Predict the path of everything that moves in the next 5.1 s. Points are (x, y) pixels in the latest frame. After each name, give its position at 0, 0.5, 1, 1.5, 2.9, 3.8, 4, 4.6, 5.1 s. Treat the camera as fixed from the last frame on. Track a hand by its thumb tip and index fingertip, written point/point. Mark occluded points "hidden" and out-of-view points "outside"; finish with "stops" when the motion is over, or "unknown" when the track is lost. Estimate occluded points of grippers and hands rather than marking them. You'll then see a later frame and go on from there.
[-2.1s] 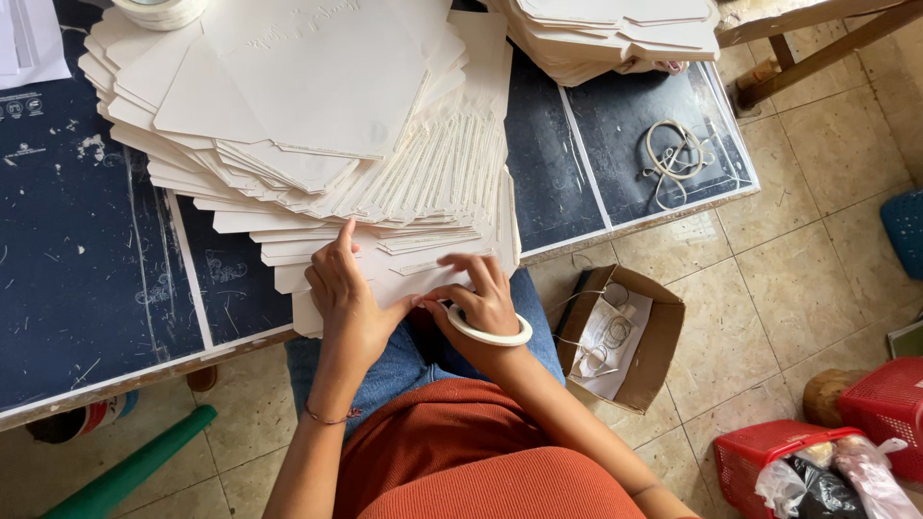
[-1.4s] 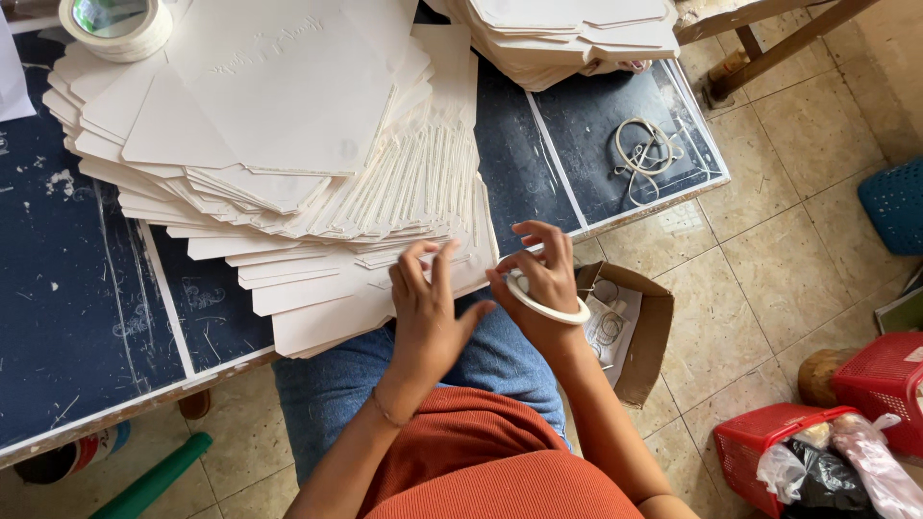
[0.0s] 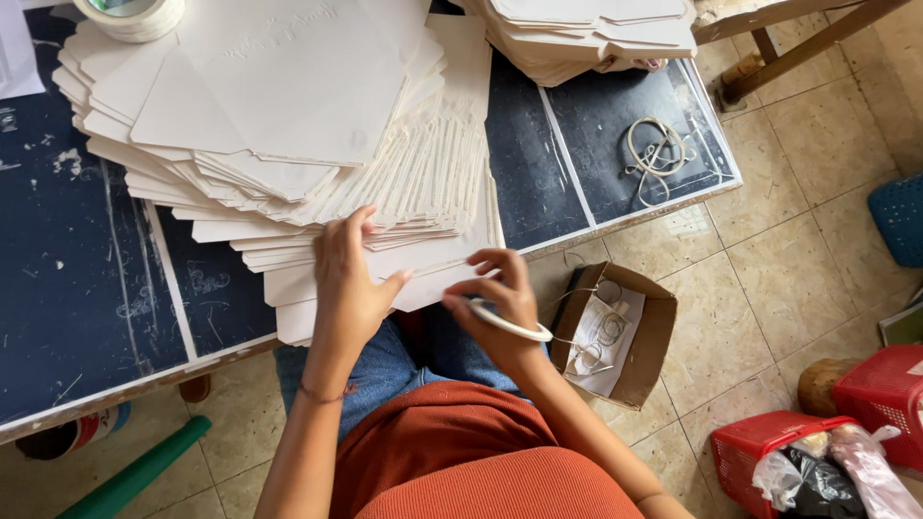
thin white tape roll: (509, 320) (500, 320) (552, 295) (536, 276) (479, 330) (556, 286) (539, 279) (544, 312) (478, 324)
left hand: (408, 279)/(374, 207) (404, 313)/(350, 241) (480, 300)/(441, 224) (356, 255)/(372, 210) (403, 314)/(350, 238) (388, 227)/(400, 221) (449, 286)/(420, 191) (468, 262)/(447, 186) (391, 310)/(361, 231)
right hand: (445, 296)/(452, 289) (441, 289)/(445, 284) (499, 267)/(513, 271) (482, 246)/(491, 248) (421, 298)/(431, 304) (492, 241)/(505, 243) (486, 248)/(493, 250) (491, 278)/(495, 280) (415, 307)/(421, 304)

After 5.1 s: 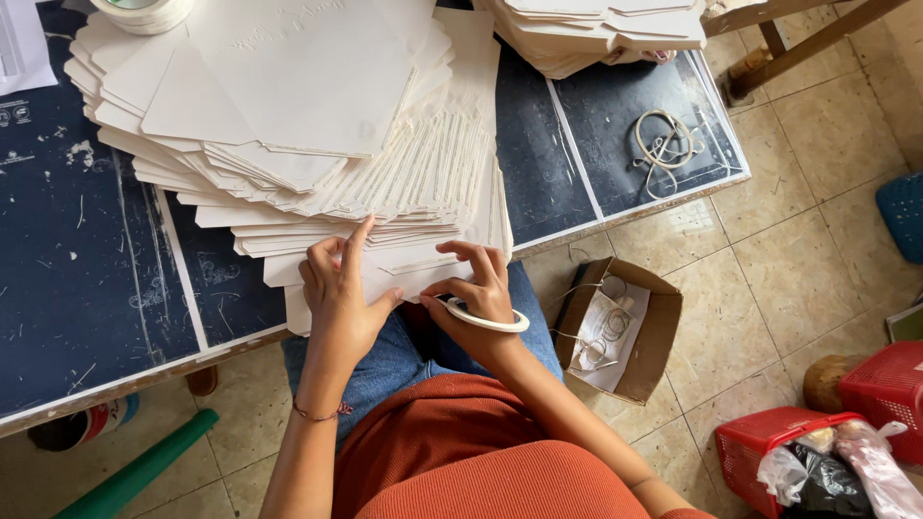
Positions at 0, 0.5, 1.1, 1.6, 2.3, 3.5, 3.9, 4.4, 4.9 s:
thin white tape roll: (486, 314) (561, 289) (573, 276) (551, 277) (520, 314) (567, 288) (549, 268) (551, 256) (537, 252)
left hand: (399, 301)/(369, 222) (417, 302)/(368, 217) (375, 244)/(395, 220) (466, 261)/(441, 189) (433, 264)/(406, 195) (506, 294)/(482, 222) (385, 226)/(409, 179) (406, 229)/(425, 197) (451, 229)/(433, 157)
right hand: (424, 297)/(430, 294) (506, 264)/(518, 264) (509, 232)/(522, 236) (495, 246)/(504, 237) (458, 293)/(462, 286) (508, 251)/(522, 252) (493, 228)/(503, 230) (492, 211)/(496, 211) (489, 220)/(493, 218)

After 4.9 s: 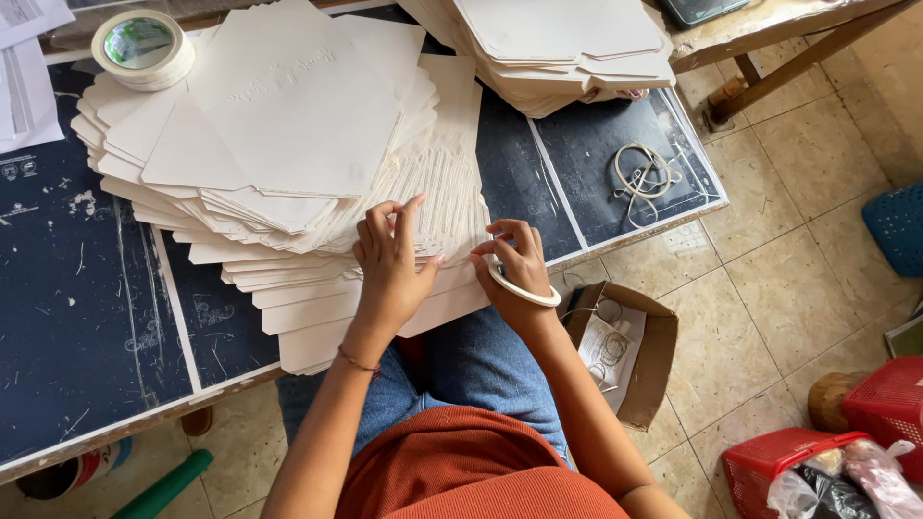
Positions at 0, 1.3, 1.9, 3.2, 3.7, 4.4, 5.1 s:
thin white tape roll: (524, 285) (456, 326) (535, 291) (475, 358) (549, 319) (536, 302) (523, 341)
left hand: (440, 265)/(420, 199) (386, 309)/(333, 234) (439, 292)/(399, 215) (406, 339)/(354, 266) (459, 319)/(411, 245) (455, 303)/(443, 232) (435, 282)/(407, 229)
right hand: (476, 255)/(479, 253) (399, 303)/(405, 301) (482, 275)/(494, 275) (421, 327)/(420, 326) (494, 300)/(509, 301) (484, 279)/(491, 277) (468, 314)/(469, 308)

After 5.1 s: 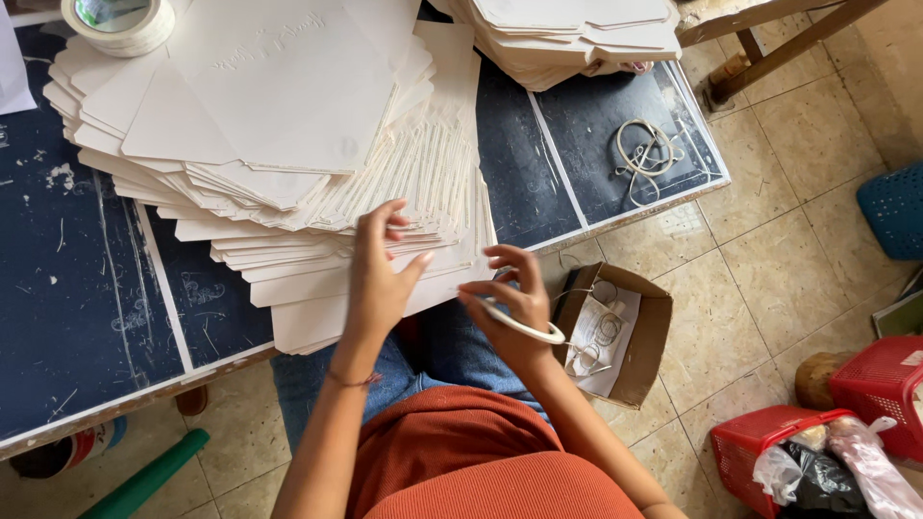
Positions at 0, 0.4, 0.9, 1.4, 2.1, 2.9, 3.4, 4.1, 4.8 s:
thin white tape roll: (519, 319) (469, 333) (551, 310) (475, 334) (545, 293) (545, 279) (540, 276) (506, 323) (541, 299)
left hand: (429, 259)/(400, 204) (396, 319)/(354, 246) (395, 318)/(360, 244) (400, 314)/(356, 246) (475, 299)/(442, 240) (364, 202)/(384, 170) (456, 257)/(435, 189) (414, 257)/(384, 198) (400, 315)/(352, 247)
right hand: (464, 291)/(464, 285) (405, 310)/(408, 309) (491, 277)/(489, 275) (407, 311)/(408, 304) (490, 271)/(506, 272) (491, 237)/(499, 237) (489, 251)/(493, 249) (445, 301)/(449, 293) (486, 277)/(498, 273)

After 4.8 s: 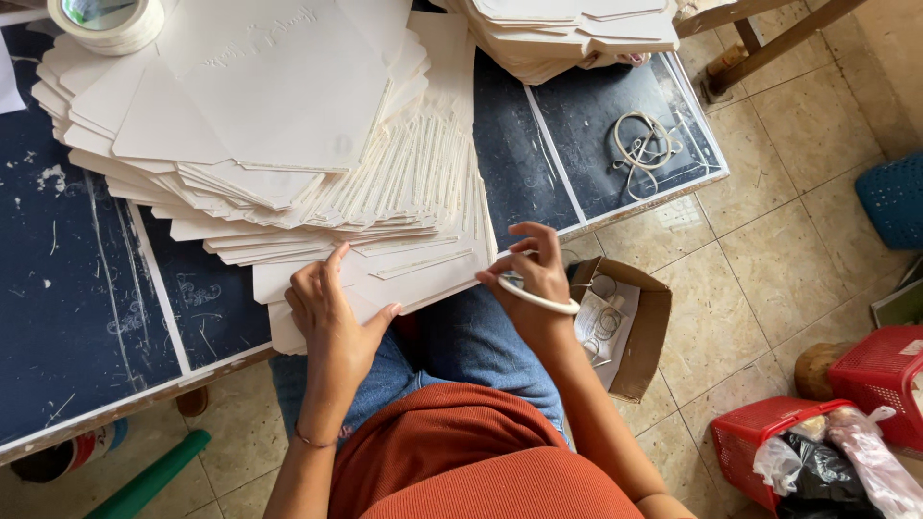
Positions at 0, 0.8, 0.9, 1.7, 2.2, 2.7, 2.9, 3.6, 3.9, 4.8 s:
thin white tape roll: (538, 294) (528, 271) (527, 277) (499, 319) (482, 323) (481, 328) (481, 327) (468, 327) (516, 310) (537, 282)
left hand: (397, 313)/(346, 245) (358, 257)/(386, 212) (438, 279)/(420, 216) (411, 268)/(385, 205) (389, 315)/(340, 244) (370, 291)/(345, 255) (365, 306)/(348, 276) (392, 315)/(339, 256) (397, 317)/(341, 253) (358, 224)/(375, 207)
right hand: (483, 273)/(494, 269) (470, 243)/(480, 243) (473, 254)/(478, 251) (439, 298)/(444, 296) (427, 291)/(419, 279) (411, 313)/(420, 309) (411, 310)/(418, 309) (403, 307)/(409, 305) (460, 281)/(466, 277) (479, 246)/(491, 246)

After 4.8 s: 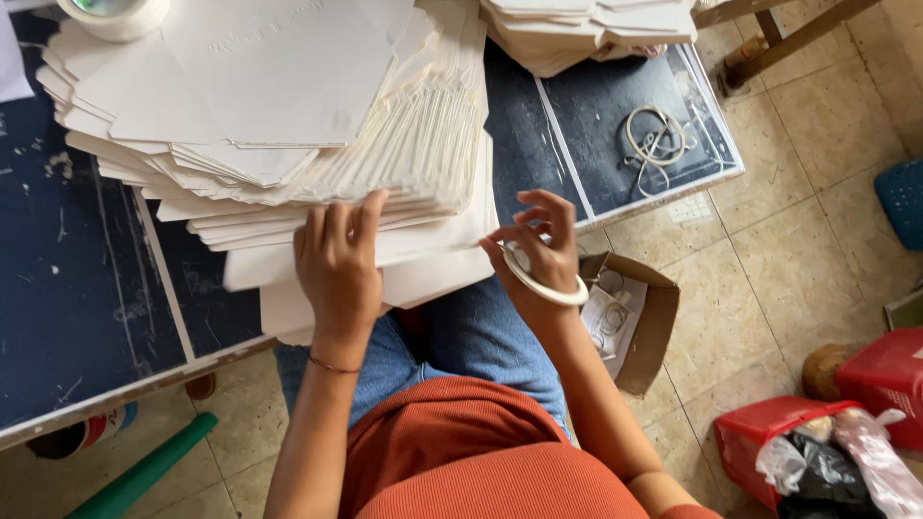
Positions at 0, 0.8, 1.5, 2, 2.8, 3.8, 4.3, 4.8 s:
thin white tape roll: (544, 275) (541, 303) (463, 314) (535, 286) (543, 268) (471, 321) (549, 286) (546, 271)
left hand: (363, 213)/(380, 196) (460, 252)/(433, 191) (390, 302)/(332, 227) (439, 286)/(372, 205) (449, 254)/(419, 180) (397, 307)/(341, 234) (434, 292)/(390, 222) (353, 207)/(373, 180)
right hand: (485, 238)/(497, 238) (489, 267)/(492, 266) (406, 284)/(424, 296) (482, 265)/(496, 267) (484, 239)/(490, 229) (405, 301)/(412, 300) (492, 263)/(507, 265) (483, 230)/(497, 232)

